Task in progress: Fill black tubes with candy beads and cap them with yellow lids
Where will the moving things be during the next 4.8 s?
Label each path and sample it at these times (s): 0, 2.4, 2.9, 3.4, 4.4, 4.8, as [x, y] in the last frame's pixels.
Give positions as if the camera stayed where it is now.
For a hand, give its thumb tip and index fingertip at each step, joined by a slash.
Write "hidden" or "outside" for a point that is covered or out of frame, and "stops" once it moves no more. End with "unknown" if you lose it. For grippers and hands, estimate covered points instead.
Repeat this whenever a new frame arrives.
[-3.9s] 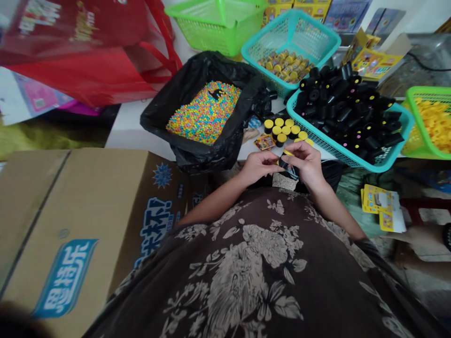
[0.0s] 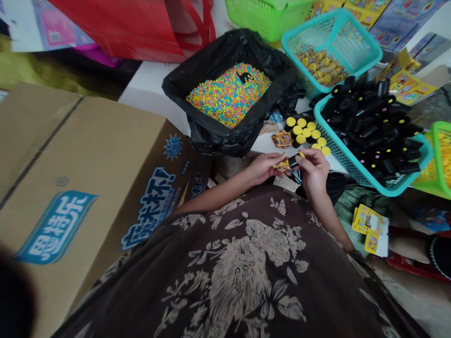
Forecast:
yellow printed label sleeve: [283, 165] [273, 176] [271, 181] [279, 153] [295, 154] [296, 154]
left hand: [288, 155]/[292, 160] [272, 168]/[280, 168] [278, 166]/[289, 168] [283, 145]/[284, 152] [292, 147]/[295, 146] [296, 149]/[295, 153]

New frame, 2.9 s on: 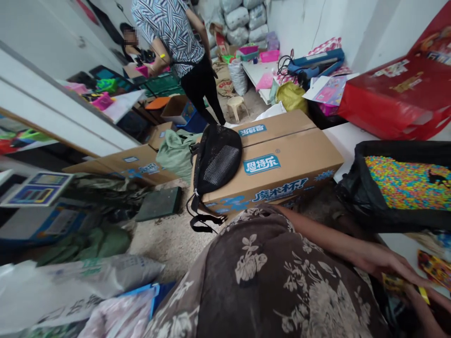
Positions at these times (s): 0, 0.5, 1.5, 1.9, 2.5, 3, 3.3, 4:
yellow printed label sleeve: [395, 284] [435, 276] outside outside outside outside outside outside
left hand: [436, 289]/[442, 307] outside/[445, 283] outside outside outside outside outside outside

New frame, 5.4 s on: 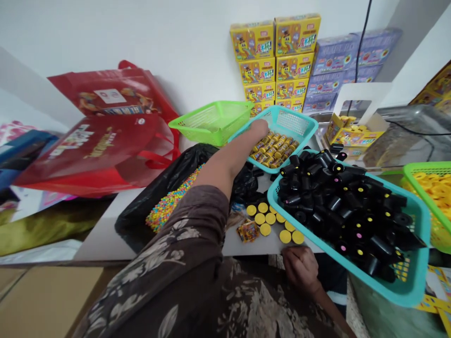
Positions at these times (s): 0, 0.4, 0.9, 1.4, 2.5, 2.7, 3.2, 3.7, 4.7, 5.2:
black tube with yellow lid: [285, 238] [285, 238] [285, 238] [285, 238] [285, 238] [285, 238] [285, 238] [308, 246] [269, 278] [261, 281]
yellow printed label sleeve: hidden hidden hidden hidden [254, 231] [252, 234] [257, 260] [261, 260] [258, 276] [250, 280]
left hand: [273, 130]/[272, 130] [275, 139]/[268, 139] [257, 215]/[252, 220] [253, 220]/[249, 224] [246, 222]/[250, 226] [247, 221]/[249, 226] [256, 266]/[257, 256] [262, 265]/[255, 270] [262, 285]/[251, 277] [264, 305]/[262, 276]
right hand: [288, 253]/[281, 254] [288, 252]/[286, 254] [290, 251]/[288, 250] [282, 256]/[282, 256] [255, 247]/[256, 233] [249, 245]/[249, 229] [255, 266]/[264, 261] [297, 245]/[305, 239] [269, 280]/[284, 266] [254, 285]/[274, 271]

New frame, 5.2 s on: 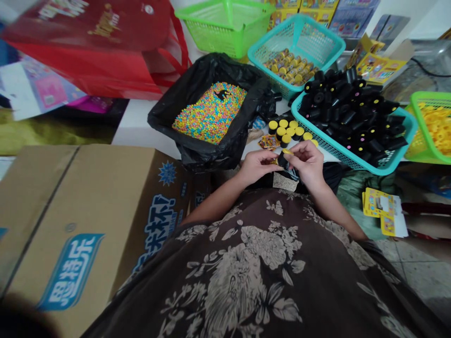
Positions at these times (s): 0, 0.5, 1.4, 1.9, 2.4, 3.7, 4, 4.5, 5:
black tube with yellow lid: [284, 158] [283, 159] [289, 163] [287, 164] [291, 165] [292, 163] [290, 161] stops
yellow printed label sleeve: [273, 161] [276, 170] [282, 171] [282, 167] [283, 173] [289, 160] [289, 158] [288, 159] [290, 156]
left hand: [286, 170]/[280, 163] [284, 165]/[280, 162] [288, 165]/[280, 165] [291, 172]/[281, 166] [290, 164]/[286, 165] [290, 154]/[291, 154] [288, 151]/[289, 152] [290, 152]/[288, 158] [290, 151]/[291, 155]
right hand: [282, 154]/[293, 154] [278, 157]/[289, 156] [287, 161]/[295, 160] [286, 166]/[286, 163] [288, 168]/[284, 155] [287, 169]/[291, 154] [287, 168]/[289, 155] [288, 167]/[285, 157] [289, 166]/[289, 155]

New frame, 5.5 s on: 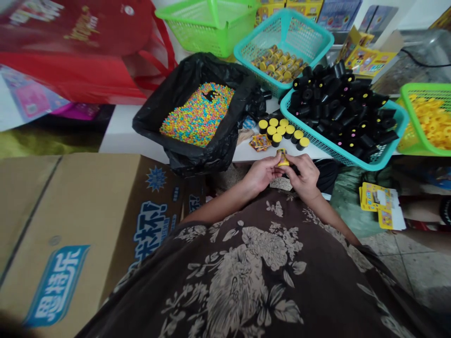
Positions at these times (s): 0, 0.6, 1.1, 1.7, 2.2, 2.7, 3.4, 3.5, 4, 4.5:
black tube with yellow lid: [283, 161] [273, 113] hidden hidden hidden hidden hidden hidden hidden hidden
yellow printed label sleeve: [283, 158] [272, 112] hidden hidden hidden hidden hidden hidden hidden hidden
yellow printed label sleeve: hidden hidden hidden hidden hidden hidden [260, 143] [259, 143] [271, 159] [278, 162]
left hand: [283, 153]/[282, 160] [280, 108]/[270, 114] [295, 63]/[291, 51] [301, 47]/[301, 47] [259, 141]/[252, 139] [252, 137]/[254, 142] [256, 146]/[259, 150] [252, 144]/[256, 146] [248, 136]/[251, 136] [279, 159]/[276, 166]
right hand: [282, 166]/[281, 159] [290, 168]/[289, 168] [303, 180]/[301, 182] [302, 177]/[299, 180] [301, 177]/[299, 180] [282, 163]/[281, 166] [262, 147]/[262, 149] [263, 149]/[266, 154] [269, 156]/[274, 161] [275, 162]/[283, 165]

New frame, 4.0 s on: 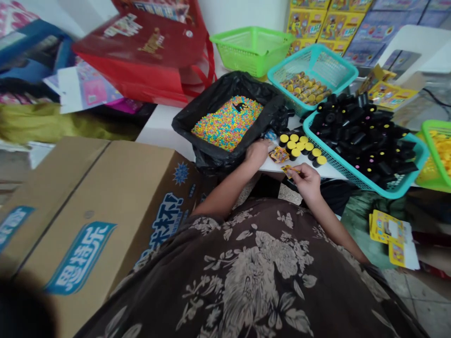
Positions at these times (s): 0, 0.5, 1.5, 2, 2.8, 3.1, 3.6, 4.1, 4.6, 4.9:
black tube with yellow lid: [320, 161] [320, 161] [311, 168] [301, 184] [302, 182] [305, 182] [303, 178] stops
yellow printed label sleeve: [288, 171] [295, 175] [293, 178] [291, 180] [291, 180] [291, 182] stops
left hand: [267, 147]/[270, 147] [295, 172]/[292, 179] [294, 176]/[282, 178] [297, 177]/[289, 179] [297, 179]/[292, 179] [297, 183]/[288, 185] [299, 190]/[288, 186] [299, 185]/[291, 183] stops
right hand: [287, 168]/[290, 174] [293, 175]/[299, 179] [311, 162]/[314, 164] [294, 184]/[299, 180] [297, 180]/[302, 178] [301, 177]/[305, 176] [300, 172]/[302, 173] stops

